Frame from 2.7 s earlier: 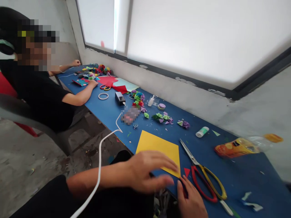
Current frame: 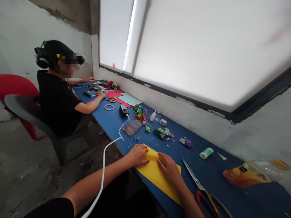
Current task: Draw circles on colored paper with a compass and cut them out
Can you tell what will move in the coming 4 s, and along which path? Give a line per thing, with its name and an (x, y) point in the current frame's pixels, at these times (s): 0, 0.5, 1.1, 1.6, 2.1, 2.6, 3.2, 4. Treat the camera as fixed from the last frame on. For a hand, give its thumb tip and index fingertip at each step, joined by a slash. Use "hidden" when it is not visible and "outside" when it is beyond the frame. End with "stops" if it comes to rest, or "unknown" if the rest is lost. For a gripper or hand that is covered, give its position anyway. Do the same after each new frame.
yellow paper sheet: (157, 171) (157, 172) (167, 160) (169, 175) (160, 175) (161, 175) (159, 172) (161, 175)
left hand: (149, 161)/(149, 151) (147, 158)/(150, 143) (147, 160)/(149, 159) (149, 182)/(149, 164) (147, 185)/(149, 175) (145, 184)/(151, 181) (146, 187)/(149, 181) (143, 185)/(149, 183)
right hand: (159, 159)/(157, 153) (161, 157)/(160, 148) (180, 168)/(175, 165) (166, 156)/(163, 152) (152, 154)/(154, 154) (151, 152)/(153, 153) (149, 163)/(148, 161) (191, 214)/(185, 209)

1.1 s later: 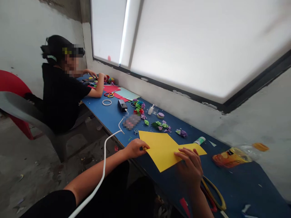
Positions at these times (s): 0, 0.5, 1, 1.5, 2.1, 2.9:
yellow paper sheet: (166, 150) (168, 163) (160, 164) (160, 164) (159, 161) (161, 163)
left hand: (147, 151)/(149, 150) (150, 170)/(150, 154) (148, 173)/(149, 164) (147, 172)/(152, 169) (148, 174)/(150, 169) (144, 173)/(150, 171)
right hand: (178, 156)/(173, 154) (165, 147)/(162, 143) (151, 145)/(153, 145) (150, 144)/(152, 145) (150, 154)/(149, 152) (187, 194)/(182, 190)

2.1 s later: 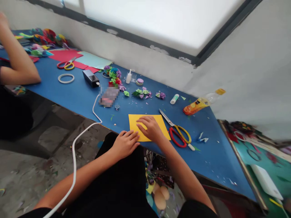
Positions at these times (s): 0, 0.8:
right hand: (137, 124)/(136, 123) (171, 143)/(166, 140)

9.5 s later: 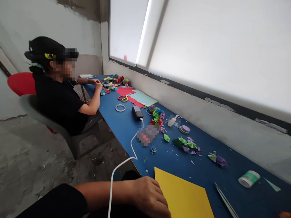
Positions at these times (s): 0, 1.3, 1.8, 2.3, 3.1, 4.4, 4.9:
yellow paper sheet: (183, 197) outside (194, 217) (190, 208) outside (172, 191) (179, 194)
left hand: outside/(166, 213) outside (172, 211)/(167, 211) (175, 193)/(173, 185) outside/(183, 210) outside (150, 207)/(168, 216)

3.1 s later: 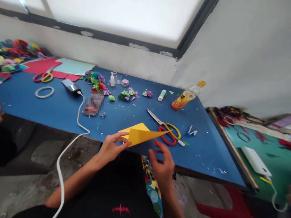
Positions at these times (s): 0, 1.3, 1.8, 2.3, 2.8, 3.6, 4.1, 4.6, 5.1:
yellow paper sheet: (140, 135) (129, 127) (130, 126) (141, 124) (139, 127) (134, 130) (134, 125) stops
blue drawing compass: (191, 131) (191, 131) (191, 131) (191, 131) (191, 133) (145, 129) (127, 119) (120, 122) (118, 125)
left hand: (130, 142)/(129, 134) (125, 168)/(118, 176) (114, 148)/(128, 143) (128, 143)/(138, 140) (129, 152)/(131, 143) (123, 158)/(127, 151) (134, 150)/(130, 138) (130, 150)/(130, 140) (130, 149)/(130, 140)
right hand: (150, 148)/(154, 138) (131, 106)/(126, 99) (160, 136)/(161, 127) (181, 132)/(182, 128) (193, 139)/(192, 139) (157, 128)/(154, 123) (132, 113)/(131, 108) (124, 116)/(122, 113) (123, 120)/(120, 119)

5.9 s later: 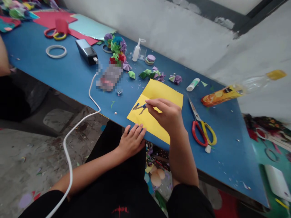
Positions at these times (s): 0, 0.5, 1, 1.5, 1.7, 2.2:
right hand: (148, 105)/(143, 103) (148, 104)/(143, 102) (147, 105)/(141, 103) (145, 106)/(138, 106) (142, 101)/(135, 103) (151, 92)/(151, 95)

